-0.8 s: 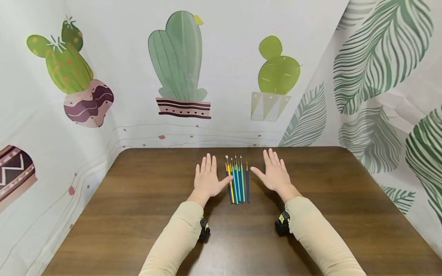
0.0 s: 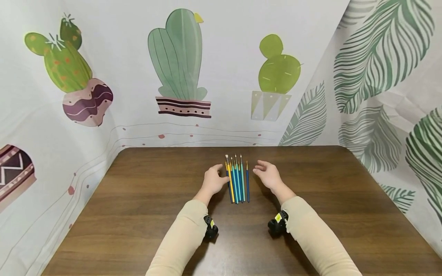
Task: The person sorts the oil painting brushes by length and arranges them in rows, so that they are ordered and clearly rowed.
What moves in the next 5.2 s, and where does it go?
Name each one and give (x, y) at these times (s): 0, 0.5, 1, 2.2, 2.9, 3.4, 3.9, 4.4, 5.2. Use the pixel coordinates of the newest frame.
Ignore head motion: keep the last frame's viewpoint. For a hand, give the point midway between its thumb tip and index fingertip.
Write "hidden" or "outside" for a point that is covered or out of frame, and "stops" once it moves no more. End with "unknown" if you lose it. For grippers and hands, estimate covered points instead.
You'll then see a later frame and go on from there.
short dark blue paintbrush: (248, 182) (248, 182) (245, 182) (246, 182) (251, 181) (254, 180) (259, 180) (265, 178) (273, 177)
right hand: (257, 165) (252, 169) (248, 170) (247, 169) (250, 168) (255, 168) (259, 166) (262, 165) (269, 166)

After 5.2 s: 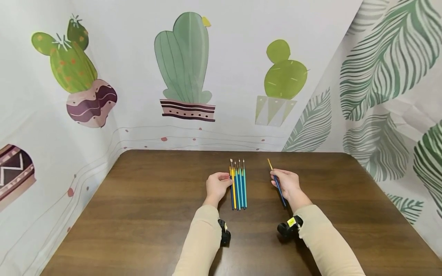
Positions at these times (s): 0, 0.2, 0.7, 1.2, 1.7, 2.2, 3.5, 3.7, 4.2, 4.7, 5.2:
short dark blue paintbrush: (277, 183) (277, 184) (285, 183) (292, 180) (294, 174) (297, 171) (301, 162) (300, 162) (300, 162) (299, 161) (307, 167)
right hand: (273, 172) (275, 173) (282, 171) (290, 169) (295, 165) (299, 164) (302, 161) (302, 161) (302, 161) (300, 160) (293, 161)

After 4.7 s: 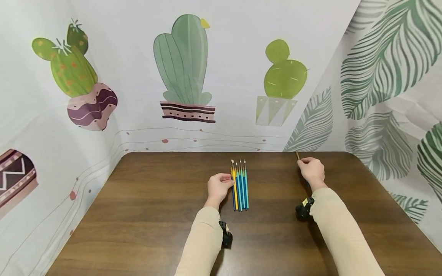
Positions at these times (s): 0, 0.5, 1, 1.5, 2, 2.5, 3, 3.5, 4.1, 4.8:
short dark blue paintbrush: (300, 162) (310, 169) stops
right hand: (302, 161) (294, 161) (284, 166) (272, 168) (263, 170) (254, 171) (252, 171) (250, 171) (249, 172) (245, 174)

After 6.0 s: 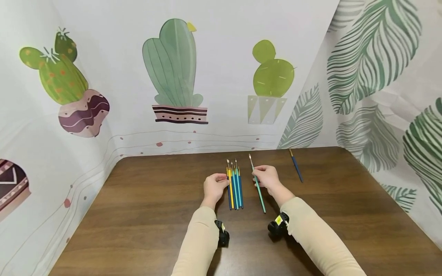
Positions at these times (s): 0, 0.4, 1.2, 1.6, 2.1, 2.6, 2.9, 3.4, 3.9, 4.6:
long mint green paintbrush: (258, 184) (267, 185) (284, 189) (293, 190) (305, 192) (313, 199) (314, 200) (316, 207) (318, 212) (318, 213)
right hand: (255, 171) (262, 171) (281, 171) (291, 170) (302, 172) (309, 177) (310, 180) (310, 187) (310, 191) (310, 194)

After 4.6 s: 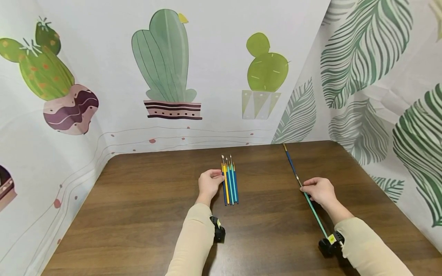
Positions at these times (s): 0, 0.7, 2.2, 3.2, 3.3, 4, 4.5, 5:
right hand: (304, 189) (304, 186) (288, 173) (261, 171) (258, 171) (244, 169) (238, 169) (237, 169)

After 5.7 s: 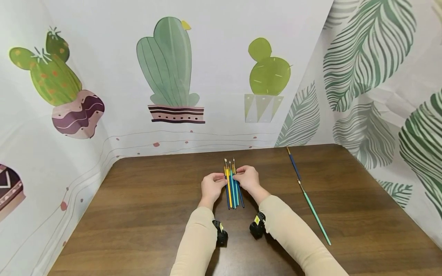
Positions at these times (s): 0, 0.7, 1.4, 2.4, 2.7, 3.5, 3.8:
short dark blue paintbrush: (240, 186) (242, 184) (256, 179) (279, 176) (287, 174) (300, 169) (303, 167)
right hand: (235, 174) (239, 172) (254, 168) (278, 163) (286, 161) (299, 156) (302, 154)

